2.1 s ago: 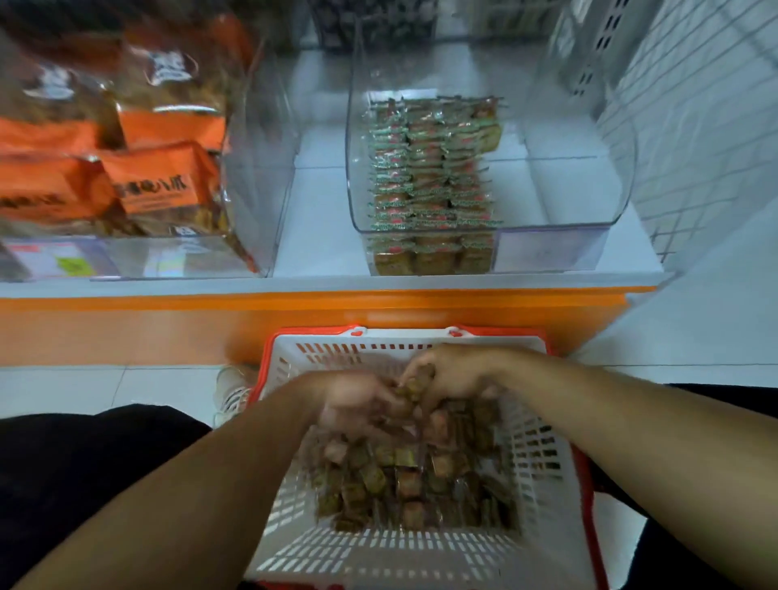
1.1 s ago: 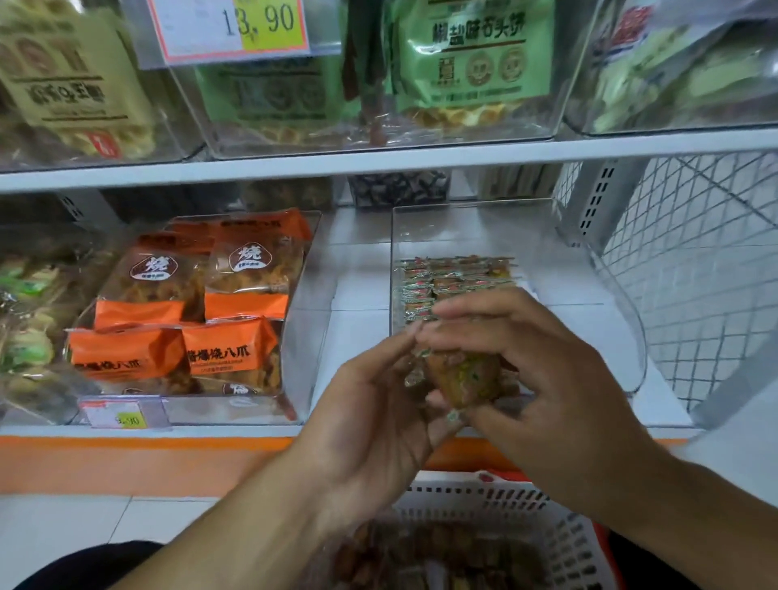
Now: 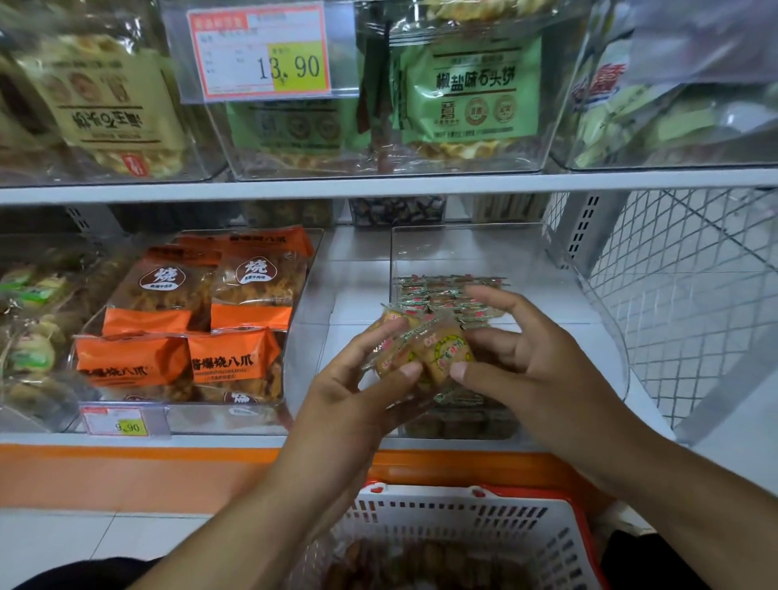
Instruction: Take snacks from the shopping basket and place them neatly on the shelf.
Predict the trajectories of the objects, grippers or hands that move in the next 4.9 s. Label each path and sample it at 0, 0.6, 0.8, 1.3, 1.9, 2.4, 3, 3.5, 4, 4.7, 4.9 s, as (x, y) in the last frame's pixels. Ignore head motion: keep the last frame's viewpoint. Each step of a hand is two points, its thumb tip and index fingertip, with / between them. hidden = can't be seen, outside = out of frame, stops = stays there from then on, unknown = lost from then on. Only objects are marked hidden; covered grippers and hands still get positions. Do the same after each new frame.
small wrapped snack packets: (444, 353) (456, 344) (450, 350) (451, 379) (458, 371) (506, 316) (494, 308) hidden hidden hidden hidden
small wrapped snack packets: (399, 353) (391, 333) (392, 335) (392, 334) (413, 318) (439, 329) (446, 339) (437, 320) (428, 319) (494, 300) (510, 328)
left hand: (422, 371)/(413, 321) (415, 361)/(402, 311) (421, 368)/(414, 319) (392, 336)/(405, 304) (423, 321)/(421, 284) (464, 354)/(463, 309) (465, 362)/(468, 321) (418, 337)/(440, 299) (392, 327)/(404, 307) (466, 399)/(483, 323) (478, 425)/(481, 355)
right hand: (449, 368)/(456, 294) (451, 356)/(423, 357) (443, 360)/(410, 366) (447, 406)/(429, 350) (438, 412)/(432, 344) (521, 330)/(521, 300) (497, 324)/(508, 279) (436, 280)/(422, 285) (458, 323)/(464, 302) (496, 310)/(501, 283) (517, 337)/(517, 318)

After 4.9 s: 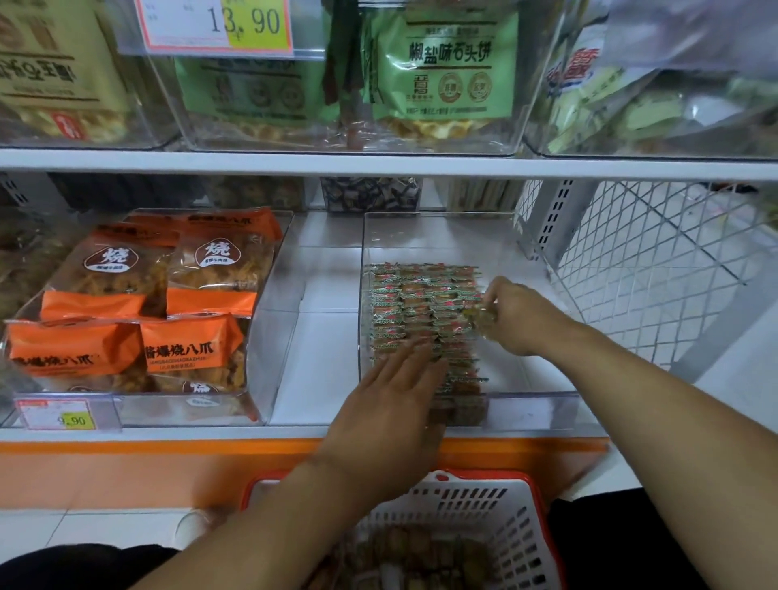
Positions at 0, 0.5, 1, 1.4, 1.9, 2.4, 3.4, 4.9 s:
small wrapped snack packets: hidden hidden hidden hidden hidden hidden (396, 588) (435, 399)
left hand: (446, 412)/(451, 343) (452, 433)/(457, 361) (432, 418)/(447, 350) (357, 530)/(367, 504) outside outside outside (409, 354)/(453, 374)
right hand: (487, 326)/(488, 307) (490, 327)/(496, 283) (499, 325)/(493, 281) (433, 411)/(422, 415) outside/(409, 584) outside/(407, 589) outside (396, 442)/(378, 321)

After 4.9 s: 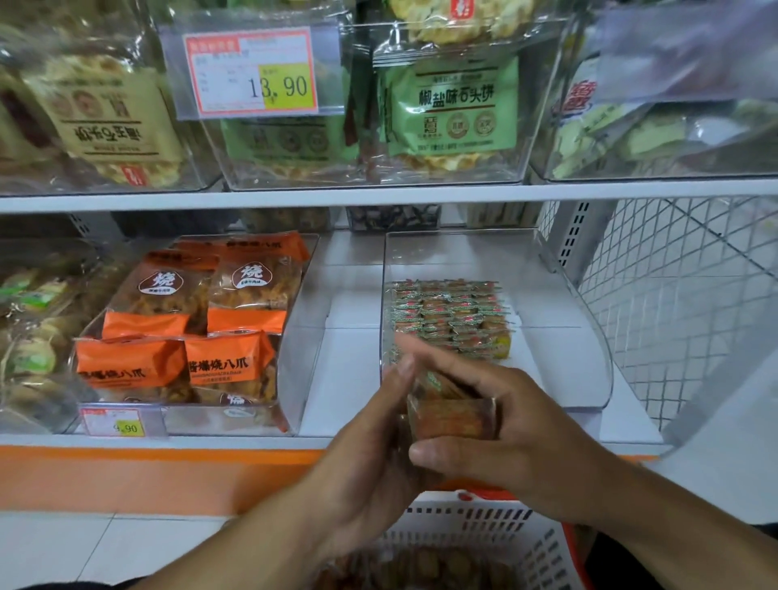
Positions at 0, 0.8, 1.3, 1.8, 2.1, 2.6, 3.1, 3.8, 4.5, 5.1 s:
small wrapped snack packets: (450, 411) (449, 482) (453, 415) (422, 419) (416, 416) (444, 447) (438, 431) (472, 459) (505, 348) (510, 379)
small wrapped snack packets: hidden (397, 513) (375, 431) (359, 419) (357, 436) (382, 460) (366, 426) (401, 477) (445, 395) (431, 379)
left hand: (425, 368)/(470, 388) (421, 482)/(450, 466) (385, 488)/(406, 422) (359, 396)/(378, 399) (384, 409)/(401, 386) (413, 423)/(427, 418) (415, 448)/(414, 411) (450, 432)/(459, 450) (486, 378)/(474, 377) (413, 322)/(461, 360)
right hand: (413, 451)/(396, 337) (418, 536)/(406, 446) (456, 446)/(422, 393) (419, 442)/(408, 355) (418, 449)/(425, 364) (447, 466)/(403, 400) (471, 464)/(427, 385) (489, 506)/(433, 414) (506, 365)/(510, 325) (459, 316)/(455, 289)

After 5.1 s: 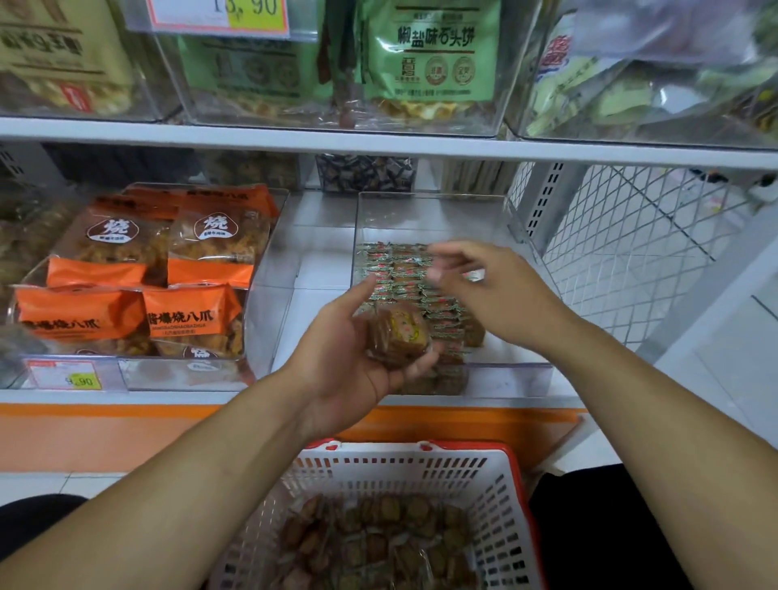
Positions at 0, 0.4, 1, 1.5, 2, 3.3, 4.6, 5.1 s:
small wrapped snack packets: (399, 333) (392, 338) (454, 336) (477, 333) (471, 330) hidden hidden hidden
small wrapped snack packets: hidden hidden hidden hidden hidden hidden outside (410, 560)
small wrapped snack packets: hidden hidden hidden hidden hidden hidden outside (367, 567)
left hand: (383, 277)/(428, 316) (382, 290)/(426, 313) (415, 291)/(431, 307) (444, 418)/(447, 340) (442, 425)/(442, 342) outside/(385, 574) outside (377, 564)/(383, 573)
right hand: (428, 274)/(426, 248) (455, 306)/(467, 276) (443, 365)/(446, 320) (487, 340)/(493, 301) (478, 340)/(480, 297) outside/(384, 537) outside outside/(419, 586)

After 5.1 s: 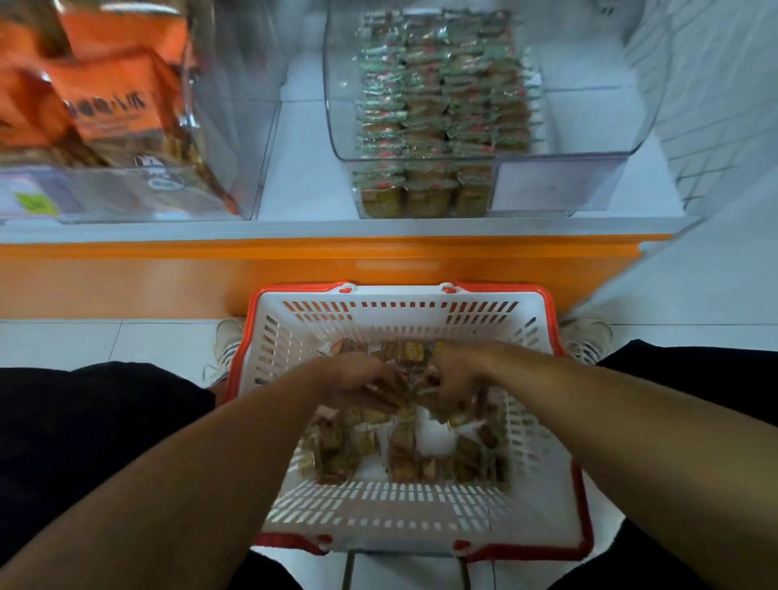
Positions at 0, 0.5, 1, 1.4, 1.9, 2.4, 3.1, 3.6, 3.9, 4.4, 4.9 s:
small wrapped snack packets: (428, 387) (444, 134) outside outside (376, 21) (367, 34) outside (362, 13) outside (379, 43) (424, 84)
small wrapped snack packets: (387, 392) (355, 116) outside outside (252, 23) (257, 25) (243, 29) (229, 3) (244, 10) (263, 25) (301, 29)
left hand: (396, 390)/(402, 397) (367, 108)/(411, 145) outside outside outside/(334, 8) outside/(341, 24) outside/(321, 23) outside outside (337, 20)/(339, 21) (370, 76)/(368, 41)
right hand: (443, 421)/(436, 408) (414, 182)/(416, 152) outside outside (356, 38)/(333, 23) (353, 14)/(362, 16) outside (352, 26)/outside outside/(343, 8) (376, 86)/outside (416, 149)/(382, 43)

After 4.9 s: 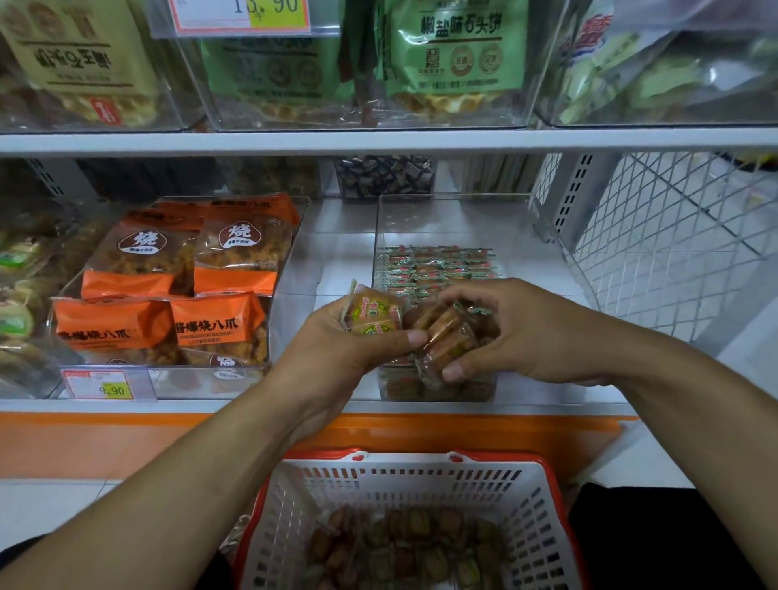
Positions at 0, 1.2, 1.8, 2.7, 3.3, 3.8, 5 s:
small wrapped snack packets: (447, 341) (511, 342) (515, 342) hidden hidden hidden hidden
small wrapped snack packets: (373, 314) (413, 335) (415, 334) (402, 319) (411, 281) (426, 273) (532, 246)
left hand: (417, 346)/(412, 316) (452, 349)/(441, 334) (455, 344)/(442, 331) (396, 273)/(442, 302) (369, 273)/(426, 277) (371, 261)/(423, 288) (486, 350)/(483, 317)
right hand: (445, 384)/(418, 312) (527, 353)/(519, 362) (524, 348)/(529, 334) (404, 332)/(398, 284) (421, 283)/(433, 281) (450, 275)/(439, 235) (526, 257)/(530, 254)

